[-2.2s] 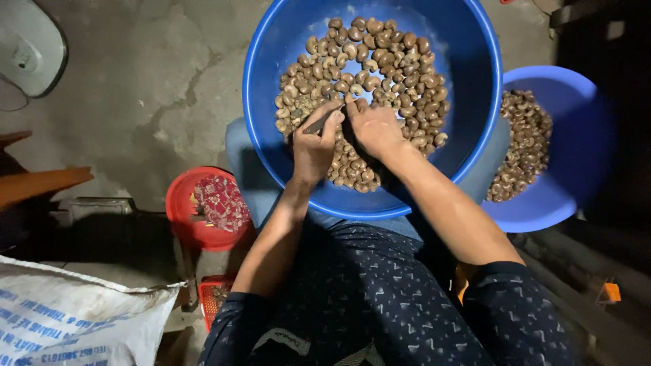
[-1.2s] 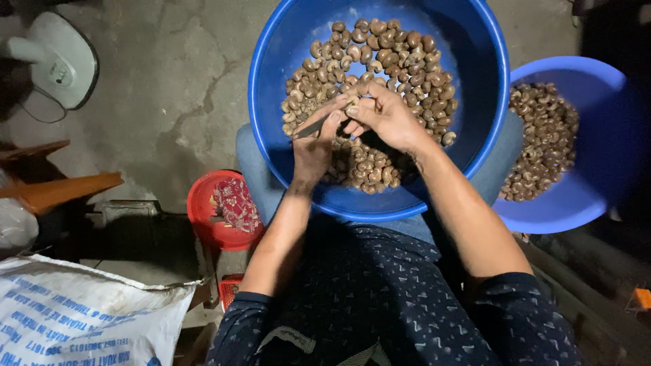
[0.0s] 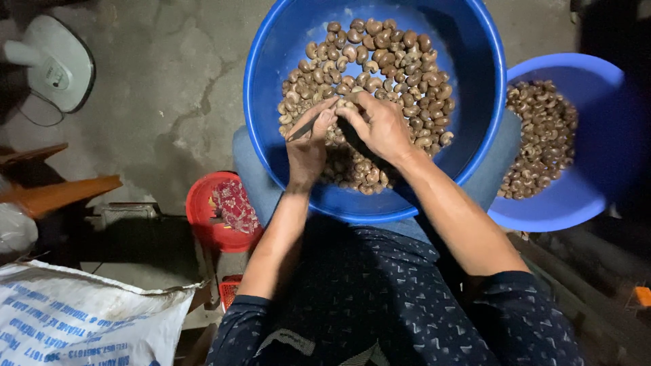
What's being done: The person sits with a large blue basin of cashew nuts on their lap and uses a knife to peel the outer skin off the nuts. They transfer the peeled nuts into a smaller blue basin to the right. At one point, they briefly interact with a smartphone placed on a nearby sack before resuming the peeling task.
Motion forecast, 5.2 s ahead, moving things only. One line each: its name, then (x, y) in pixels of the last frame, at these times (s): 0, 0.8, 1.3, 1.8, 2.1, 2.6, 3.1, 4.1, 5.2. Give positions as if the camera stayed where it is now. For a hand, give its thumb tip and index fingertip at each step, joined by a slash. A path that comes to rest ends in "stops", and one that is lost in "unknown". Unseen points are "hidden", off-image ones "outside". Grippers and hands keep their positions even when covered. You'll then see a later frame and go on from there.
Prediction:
small dark peeling knife: (306, 127) (315, 125) (310, 131) (306, 129) (308, 129) (316, 131) (310, 137) (288, 159) (283, 146)
cashew nut: (344, 105) (353, 99) (345, 106) (340, 104) (343, 104) (414, 72) (560, 119) hidden hidden
left hand: (327, 110)/(332, 100) (342, 121)/(348, 107) (333, 114)/(338, 103) (325, 109)/(327, 101) (328, 109)/(333, 98) (334, 119)/(342, 110) (325, 125)/(336, 112) (301, 139)/(303, 129) (307, 129)/(312, 118)
right hand: (345, 108)/(346, 104) (355, 99)/(351, 113) (351, 109)/(342, 95) (343, 111)/(339, 99) (351, 111)/(348, 100) (411, 75)/(412, 67) (563, 122)/(573, 112) (343, 128)/(337, 124) (326, 128)/(315, 110)

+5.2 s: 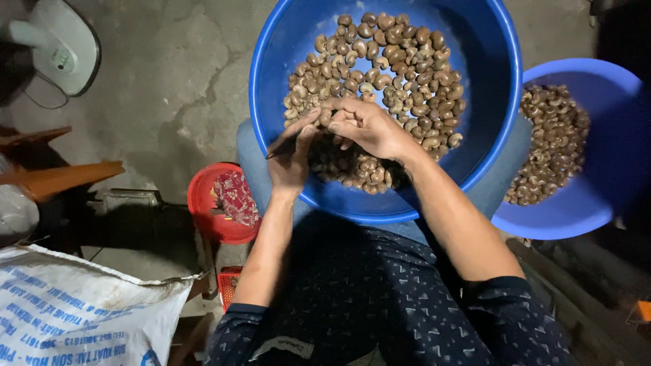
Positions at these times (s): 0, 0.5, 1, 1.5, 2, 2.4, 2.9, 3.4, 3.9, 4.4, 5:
cashew nut: (325, 118) (329, 118) (327, 120) (325, 115) (329, 116) (331, 116) (325, 112) (326, 111) (330, 118) (334, 117) (336, 108)
right hand: (333, 126)/(323, 107) (335, 126)/(325, 105) (335, 129)/(325, 106) (324, 126)/(322, 105) (328, 127)/(332, 113) (329, 125)/(327, 120) (327, 121)/(323, 116) (333, 114)/(322, 100) (333, 125)/(326, 98) (337, 130)/(329, 103) (335, 119)/(333, 107)

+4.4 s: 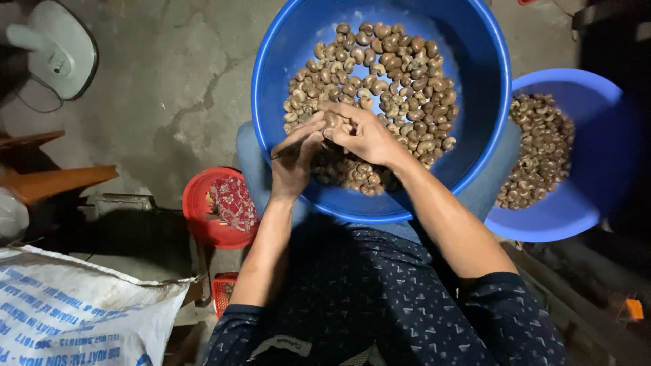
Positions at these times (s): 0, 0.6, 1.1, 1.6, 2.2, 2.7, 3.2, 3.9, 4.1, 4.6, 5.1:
left hand: (323, 132)/(325, 124) (313, 129)/(321, 122) (311, 136)/(322, 126) (309, 137)/(319, 126) (317, 133)/(322, 123) (319, 128)/(326, 121) (324, 132)/(328, 122) (319, 132)/(323, 123) (321, 132)/(327, 123) (322, 134)/(326, 125) (315, 130)/(320, 120)
right hand: (334, 133)/(327, 108) (332, 122)/(331, 111) (558, 103)/(579, 87) (549, 98)/(561, 79) (354, 141)/(352, 139) (354, 146)/(353, 137) (339, 129)/(330, 118) (338, 133)/(335, 114) (340, 131)/(337, 114) (332, 132)/(339, 118) (335, 126)/(334, 111)

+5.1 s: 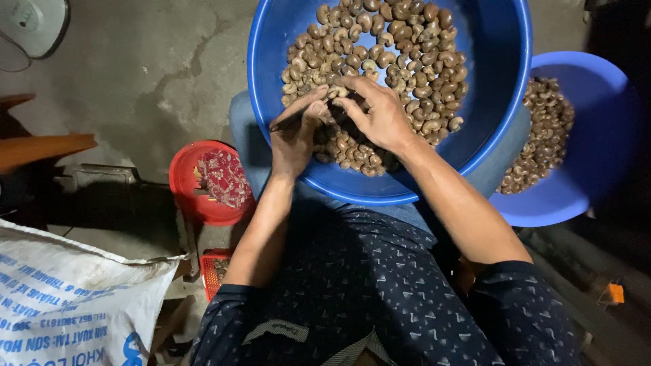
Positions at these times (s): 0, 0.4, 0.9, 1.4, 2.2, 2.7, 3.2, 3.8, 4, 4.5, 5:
cashew nut: (338, 93) (340, 95) (341, 95) (333, 96) (335, 105) (335, 102) (341, 97) (340, 99) (344, 96) (346, 98) (529, 93)
left hand: (318, 102)/(324, 91) (324, 105)/(328, 94) (324, 107)/(329, 95) (321, 106)/(327, 96) (326, 108)/(332, 101) (324, 106)/(328, 98) (330, 109)/(336, 98) (326, 109)/(333, 100) (333, 109)/(337, 100) (334, 109)/(338, 100) (320, 107)/(331, 103)
right hand: (338, 98)/(338, 82) (342, 103)/(345, 94) (350, 101)/(350, 91) (334, 107)/(332, 83) (337, 111)/(341, 85) (335, 111)/(335, 87) (341, 92)/(331, 97) (345, 92)/(336, 95) (352, 90)/(339, 90) (349, 91)/(340, 94) (547, 71)/(549, 61)

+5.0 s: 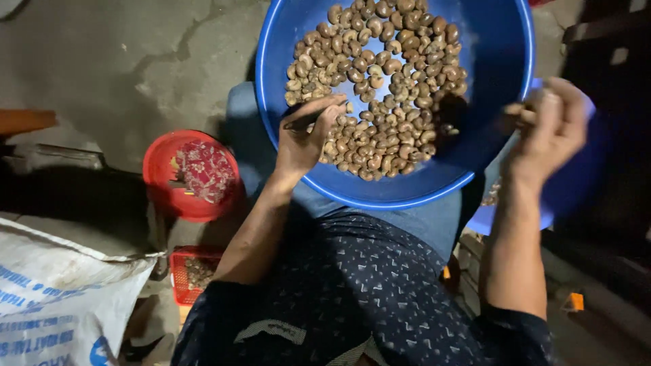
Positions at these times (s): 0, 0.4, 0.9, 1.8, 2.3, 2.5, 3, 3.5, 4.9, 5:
small dark peeling knife: (304, 120) (307, 121) (309, 120) (310, 121) (310, 123) (307, 122) (305, 123) (307, 119) (334, 180) (330, 178)
cashew nut: hidden hidden hidden (365, 99) (352, 105) (350, 106) (351, 108) hidden hidden hidden
left hand: (334, 107)/(343, 104) (335, 113)/(344, 108) (336, 111)/(342, 102) (340, 106)/(350, 100) (339, 108)/(352, 100) (340, 111)/(349, 103) (340, 115)/(341, 111) (337, 110)/(337, 104) (354, 164)/(360, 157) (353, 162)/(356, 155)
right hand: (548, 95)/(549, 86) (570, 141)/(568, 139) (407, 91)/(421, 84) (369, 113)/(370, 100) (356, 113)/(352, 99) (363, 109)/(359, 97) (355, 112)/(350, 99) (375, 101)/(373, 92) (437, 161)/(441, 148) (432, 165)/(435, 153)

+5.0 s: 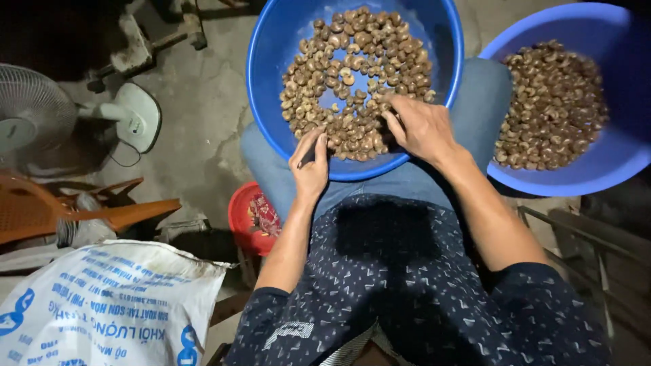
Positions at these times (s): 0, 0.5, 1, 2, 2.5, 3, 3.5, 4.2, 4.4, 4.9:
small dark peeling knife: (308, 154) (293, 126) (295, 111) (279, 93) (281, 96) (274, 97) (284, 97) stops
left hand: (322, 136)/(322, 130) (312, 112)/(314, 103) (311, 100)/(310, 94) (298, 76)/(305, 74) (297, 80)/(304, 77) (293, 77)/(298, 71) (308, 92)/(309, 87) (300, 85)/(305, 80) stops
right hand: (386, 114)/(384, 103) (371, 128)/(375, 122) (340, 104)/(337, 105) (321, 83)/(322, 80) (321, 85)/(320, 82) (319, 85)/(320, 84) (318, 88)/(322, 86) (322, 83)/(325, 83) (322, 84)/(324, 82) (324, 83)/(322, 77)

